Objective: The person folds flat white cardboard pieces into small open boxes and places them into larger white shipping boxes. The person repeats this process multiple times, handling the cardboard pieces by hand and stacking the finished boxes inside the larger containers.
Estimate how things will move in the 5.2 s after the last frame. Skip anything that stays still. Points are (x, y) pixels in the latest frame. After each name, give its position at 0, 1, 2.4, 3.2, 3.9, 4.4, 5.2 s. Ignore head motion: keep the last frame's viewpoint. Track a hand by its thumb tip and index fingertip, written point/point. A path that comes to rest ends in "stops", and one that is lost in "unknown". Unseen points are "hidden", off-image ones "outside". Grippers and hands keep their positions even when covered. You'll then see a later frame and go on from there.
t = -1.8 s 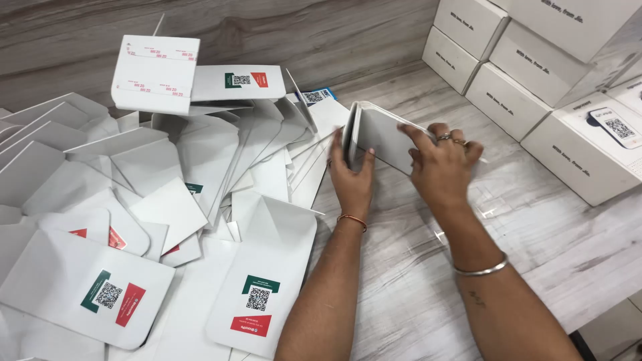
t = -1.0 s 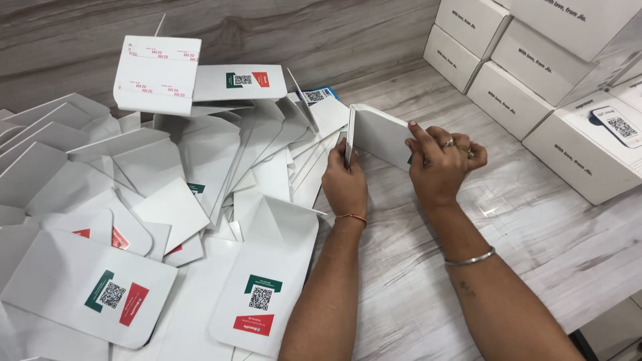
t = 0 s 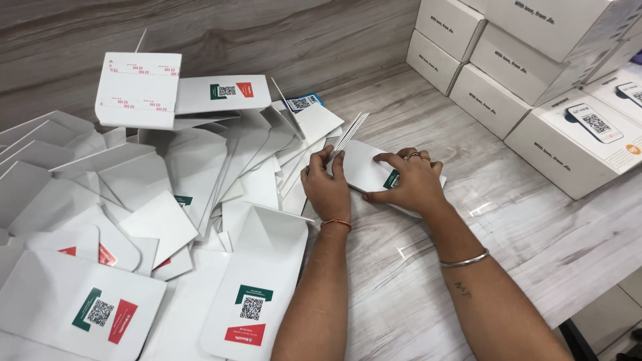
stack of white folded QR cards: (373, 170) (418, 122) (423, 86) (415, 78) (420, 91) stops
stack of white folded QR cards: (138, 92) (138, 92) (138, 92) (138, 92) (138, 92) (138, 92) (103, 192)
left hand: (342, 155)/(334, 155) (402, 153)/(398, 124) (412, 120)/(406, 97) (404, 122)/(393, 106) (363, 179)/(376, 167) (141, 219)/(145, 200) (64, 192)/(86, 142)
right hand: (369, 201)/(378, 160) (404, 149)/(429, 128) (420, 118)/(424, 99) (402, 118)/(423, 90) (393, 175)/(410, 154) (219, 158)/(221, 133) (4, 209)/(10, 170)

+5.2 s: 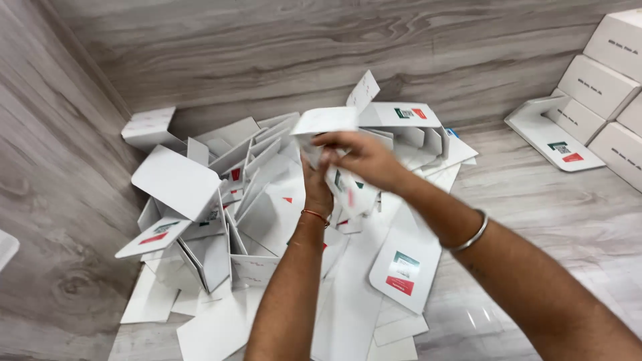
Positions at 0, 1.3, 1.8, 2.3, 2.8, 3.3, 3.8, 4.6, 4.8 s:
stack of white folded QR cards: (339, 165) (326, 188) (317, 187) (361, 167) (487, 176) (439, 199) (433, 199) (437, 190) (461, 179)
white folded QR card: (408, 256) (408, 256) (408, 256) (408, 256) (439, 193) hidden hidden hidden hidden
left hand: (315, 162)/(312, 138) (275, 188)/(307, 166) (279, 190)/(305, 168) (385, 184)/(383, 170) (395, 175)/(391, 168) (407, 196)/(392, 172) (394, 193)/(391, 174) (394, 190)/(394, 180) (428, 207)/(417, 185)
right hand: (324, 158)/(316, 142) (357, 209)/(345, 194) (332, 220)/(317, 193) (415, 203)/(378, 166) (503, 225)/(502, 174) (437, 238)/(434, 200) (432, 236)/(429, 193) (429, 226)/(452, 170) (458, 188)/(475, 158)

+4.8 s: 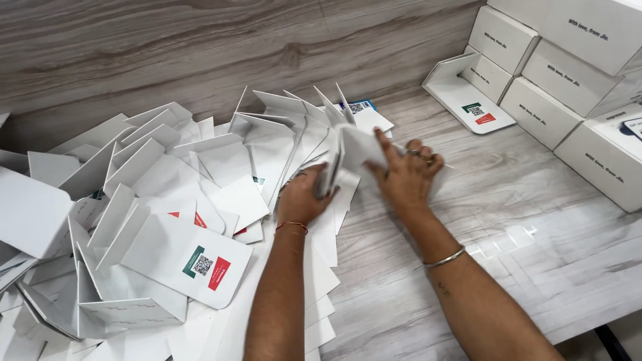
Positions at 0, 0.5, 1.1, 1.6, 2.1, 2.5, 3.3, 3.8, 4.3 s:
stack of white folded QR cards: (363, 155) (391, 156) (413, 154) (479, 137) (486, 110) (479, 103) (473, 94) stops
left hand: (336, 189)/(323, 166) (349, 201)/(333, 164) (375, 164)/(366, 171) (443, 127)/(438, 122) (463, 147)/(453, 124) (460, 138)/(452, 115) (464, 136)/(456, 111) (462, 139)/(458, 123) (431, 178)/(436, 160)
right hand: (365, 165)/(377, 130) (395, 158)/(400, 136) (412, 185)/(428, 140) (471, 178)/(504, 138) (469, 147)/(496, 128) (465, 136)/(487, 116) (469, 130)/(486, 125) (465, 130)/(477, 124) (467, 153)/(477, 136)

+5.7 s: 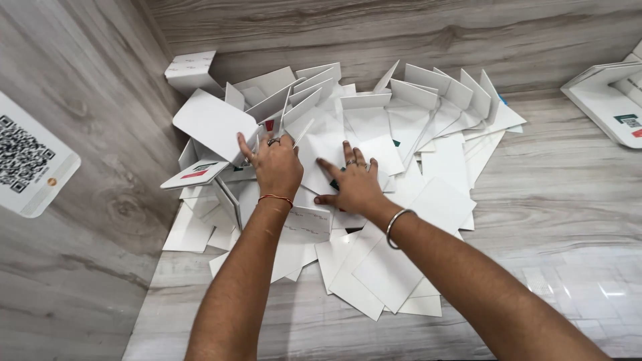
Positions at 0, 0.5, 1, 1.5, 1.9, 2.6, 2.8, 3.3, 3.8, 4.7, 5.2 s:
stack of white folded QR cards: (321, 170) (366, 151) (351, 187) (359, 179) (398, 157) (453, 129) (498, 132) (520, 164) (520, 162) (599, 156) (625, 131)
left hand: (293, 152)/(288, 150) (314, 163)/(311, 127) (320, 144)/(330, 121) (308, 142)/(324, 131) (325, 146)/(327, 114) (415, 129)/(415, 114) (468, 147)/(446, 116) (475, 172)/(468, 151) (477, 167)/(467, 158) (574, 158)/(563, 149) (595, 137)/(580, 127)
right hand: (316, 205)/(319, 158) (361, 186)/(378, 137) (382, 223)/(330, 183) (394, 225)/(357, 169) (403, 196)/(414, 140) (454, 171)/(464, 106) (512, 153)/(501, 100) (508, 175)/(530, 159) (508, 170)/(530, 158) (635, 162)/(627, 157) outside

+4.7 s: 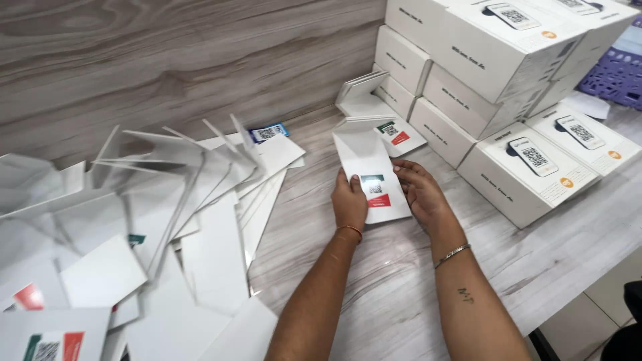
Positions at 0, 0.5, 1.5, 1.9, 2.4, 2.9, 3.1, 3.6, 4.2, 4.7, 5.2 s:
stack of white folded QR cards: (368, 170) (383, 138) (397, 112) (391, 110) (388, 112) (384, 119) stops
flat white cardboard sheet: (104, 273) (104, 273) (104, 273) (104, 273) (104, 273) (104, 273) (104, 273) (104, 273) (104, 273) (97, 265) (117, 248)
flat white cardboard sheet: (262, 339) (262, 339) (262, 339) (262, 339) (262, 339) (262, 339) (262, 339) (262, 339) (195, 318) outside outside
left hand: (354, 175)/(346, 165) (367, 145)/(356, 137) (421, 156)/(382, 127) (412, 154)/(378, 129) (405, 157)/(376, 126) (393, 159)/(366, 128) (377, 182)/(369, 157) (249, 218)/(257, 211) (88, 285)/(71, 270) (88, 283)/(76, 266) (108, 283)/(111, 265)
right hand: (396, 169)/(394, 161) (422, 163)/(424, 149) (428, 154)/(429, 143) (427, 152)/(430, 141) (403, 158)/(420, 141) (385, 166)/(408, 146) (376, 169)/(396, 147) (299, 235)/(298, 215) (137, 328)/(131, 275) (124, 268)/(139, 219) (173, 220)/(189, 187)

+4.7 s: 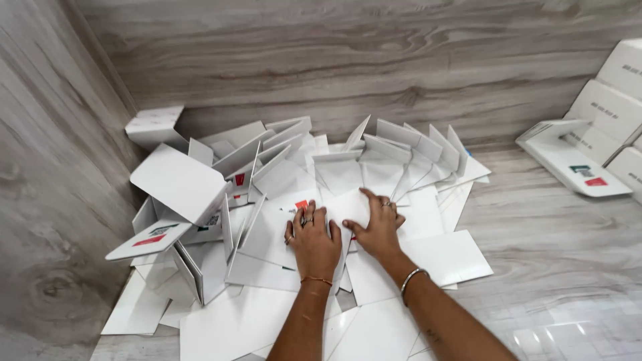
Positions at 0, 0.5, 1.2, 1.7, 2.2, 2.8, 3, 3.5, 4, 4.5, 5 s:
white folded QR card: (276, 236) (276, 236) (315, 212) (349, 207) (313, 214) (287, 198) (270, 202) (285, 213) (277, 221) (296, 216) (313, 237)
white folded QR cards: (263, 273) (263, 273) (263, 273) (263, 273) (263, 273) (322, 252) (345, 203) (358, 199) (368, 201) (382, 198) (338, 233)
flat white cardboard sheet: (346, 211) (373, 201) (382, 197) (382, 197) (382, 197) (382, 197) hidden hidden hidden hidden hidden
left hand: (332, 223)/(324, 209) (348, 226)/(350, 214) (322, 220)/(322, 214) (313, 213)/(301, 207) (286, 202)/(317, 182) (284, 193)/(262, 172) (273, 204)/(256, 171) (269, 203)/(265, 171) (259, 212)/(256, 174) (268, 211)/(291, 188) (279, 219)/(318, 192)
right hand: (343, 223)/(362, 191) (383, 199)/(401, 177) (333, 235)/(337, 205) (344, 223)/(383, 201) (342, 221)/(343, 210) (326, 280)/(328, 220) (343, 244)/(366, 193) (358, 235)/(384, 188) (366, 240)/(393, 186) (381, 230)/(401, 189) (343, 272)/(352, 219)

